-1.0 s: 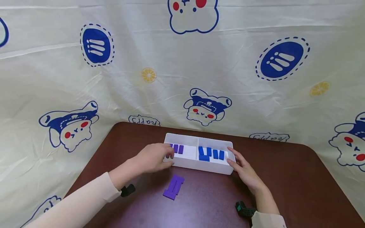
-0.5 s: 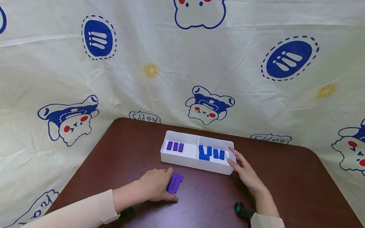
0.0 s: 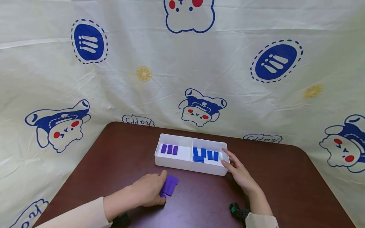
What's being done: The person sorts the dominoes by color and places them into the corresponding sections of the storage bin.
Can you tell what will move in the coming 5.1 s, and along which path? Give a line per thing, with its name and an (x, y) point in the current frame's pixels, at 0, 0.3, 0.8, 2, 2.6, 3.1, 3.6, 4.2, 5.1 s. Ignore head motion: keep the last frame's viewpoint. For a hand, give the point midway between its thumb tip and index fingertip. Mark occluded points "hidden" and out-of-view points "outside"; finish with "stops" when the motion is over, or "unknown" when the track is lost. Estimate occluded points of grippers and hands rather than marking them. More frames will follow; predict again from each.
purple domino: (163, 194) (163, 187) (169, 166) (176, 148) (183, 150) stops
left hand: (171, 189) (172, 184) (178, 166) (183, 150) (190, 151) (189, 152) (189, 152) (188, 152) (188, 149)

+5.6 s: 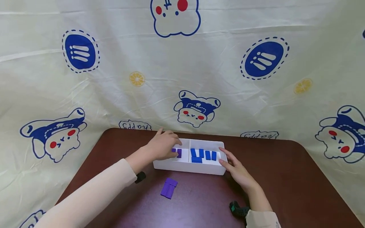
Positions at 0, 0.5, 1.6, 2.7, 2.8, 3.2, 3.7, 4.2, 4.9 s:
purple domino: (172, 182) (172, 182) (176, 183) (175, 177) (175, 175) (172, 167) (169, 157) (169, 153) hidden
left hand: (186, 149) (182, 164) (180, 183) (180, 177) (180, 176) (179, 168) (177, 157) (175, 154) (173, 155)

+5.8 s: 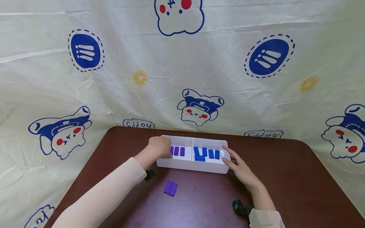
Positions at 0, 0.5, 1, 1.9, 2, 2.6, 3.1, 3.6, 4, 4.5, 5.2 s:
purple domino: (168, 187) (168, 187) (168, 187) (168, 186) (169, 187) (169, 187) (169, 184) (171, 176) (173, 166) (177, 154) (181, 152)
left hand: (175, 153) (176, 152) (178, 153) (176, 186) (176, 187) (176, 187) (176, 183) (177, 177) (181, 166) (184, 155) (187, 151)

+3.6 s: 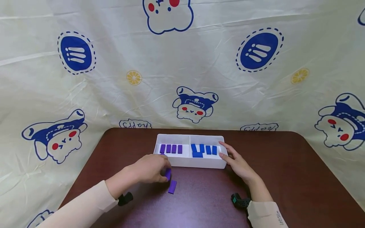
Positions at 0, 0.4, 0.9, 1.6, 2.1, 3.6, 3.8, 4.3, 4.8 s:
purple domino: (168, 174) (170, 164) (173, 151) (177, 149) (181, 150) (186, 153) stops
left hand: (175, 174) (178, 163) (181, 152) (184, 149) (190, 150) (192, 150) (189, 148) (183, 154) (182, 167)

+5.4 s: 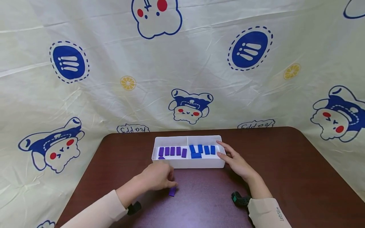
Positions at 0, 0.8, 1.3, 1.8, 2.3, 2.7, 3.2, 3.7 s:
purple domino: (172, 191) (174, 186) (174, 185) (174, 180) (173, 171) (173, 155) (175, 153) (175, 157)
left hand: (180, 183) (179, 189) (178, 187) (179, 180) (178, 171) (179, 156) (178, 154) (179, 157)

